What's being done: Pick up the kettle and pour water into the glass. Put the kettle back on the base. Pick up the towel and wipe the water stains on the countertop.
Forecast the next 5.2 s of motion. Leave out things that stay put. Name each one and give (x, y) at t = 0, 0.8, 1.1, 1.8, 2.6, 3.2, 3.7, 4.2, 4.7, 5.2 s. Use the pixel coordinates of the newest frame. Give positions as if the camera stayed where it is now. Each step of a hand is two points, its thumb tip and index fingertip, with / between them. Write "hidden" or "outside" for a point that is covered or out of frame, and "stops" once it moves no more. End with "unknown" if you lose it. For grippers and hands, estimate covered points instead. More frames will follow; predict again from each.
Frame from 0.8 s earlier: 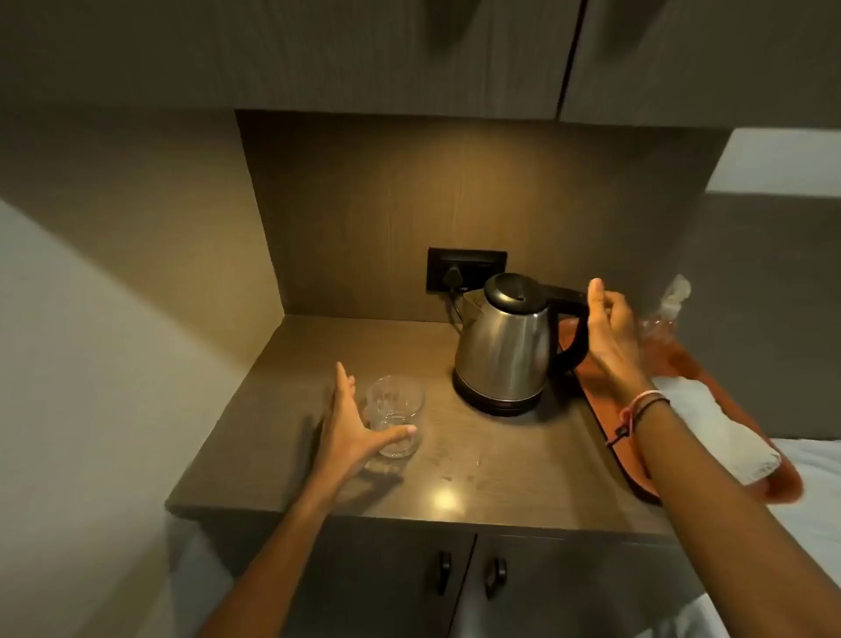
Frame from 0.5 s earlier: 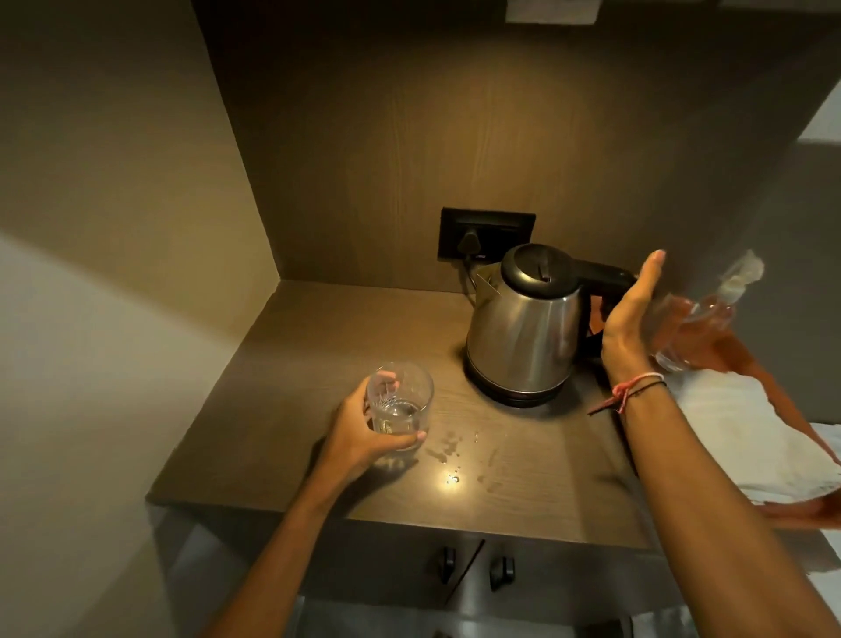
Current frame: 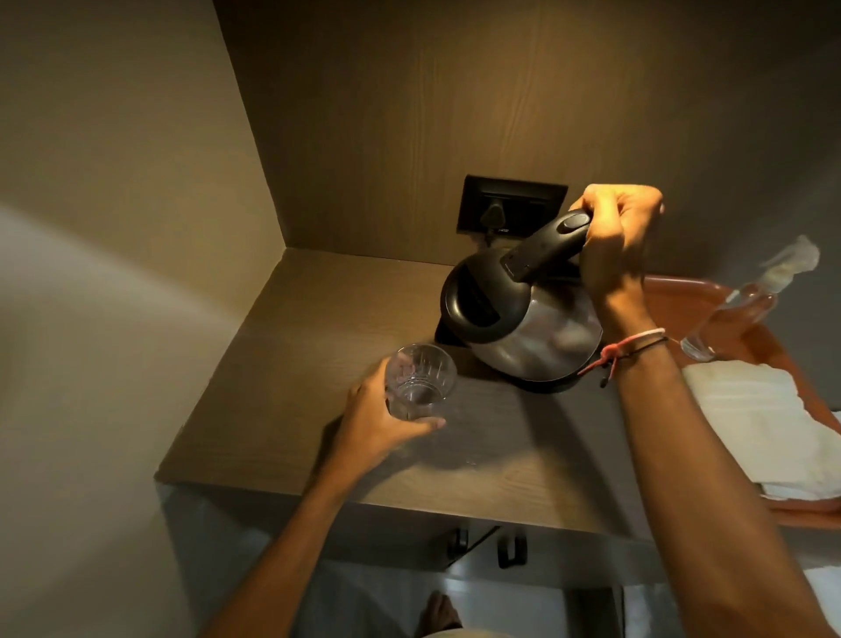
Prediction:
stainless steel kettle with black handle: (526, 317) (525, 305) (527, 310) (527, 315) (560, 308) (554, 313) stops
folded white towel: (762, 428) (762, 428) (762, 428) (762, 428) (762, 428) (762, 428) (762, 428) (769, 434) outside (711, 413)
left hand: (449, 426)/(411, 362) (448, 424)/(410, 357) (445, 425)/(411, 358) (448, 385)/(399, 303) (540, 317)/(520, 257) (526, 276)/(480, 185) (752, 319)/(726, 193) (768, 414)/(705, 378) (837, 387)/(765, 320) (468, 390)/(383, 287)
right hand: (596, 192)/(565, 224) (563, 153)/(555, 206) (560, 155)/(548, 205) (634, 200)/(629, 214) (698, 259)/(684, 270) (596, 260)/(635, 203) (820, 318)/outside (796, 422)/(806, 408) outside (689, 413)/(736, 386)

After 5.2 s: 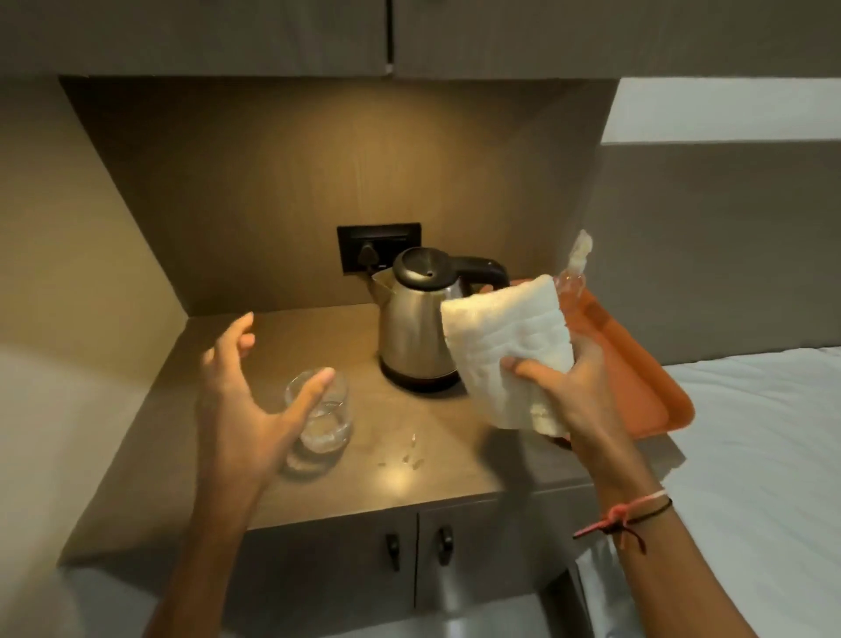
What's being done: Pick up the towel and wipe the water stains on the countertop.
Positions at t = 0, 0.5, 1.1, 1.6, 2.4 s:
clear drinking glass: (321, 413) (324, 406) (206, 383) (255, 391) (324, 412)
folded white towel: (510, 353) (455, 413) (387, 423) (343, 486) (458, 397)
left hand: (332, 377)/(254, 314) (353, 448)/(304, 389) (244, 411)/(197, 363) (283, 421)/(243, 375) (352, 442)/(310, 395)
right hand: (505, 360)/(522, 330) (455, 444)/(464, 413) (358, 447)/(385, 392) (357, 496)/(332, 476) (482, 382)/(460, 367)

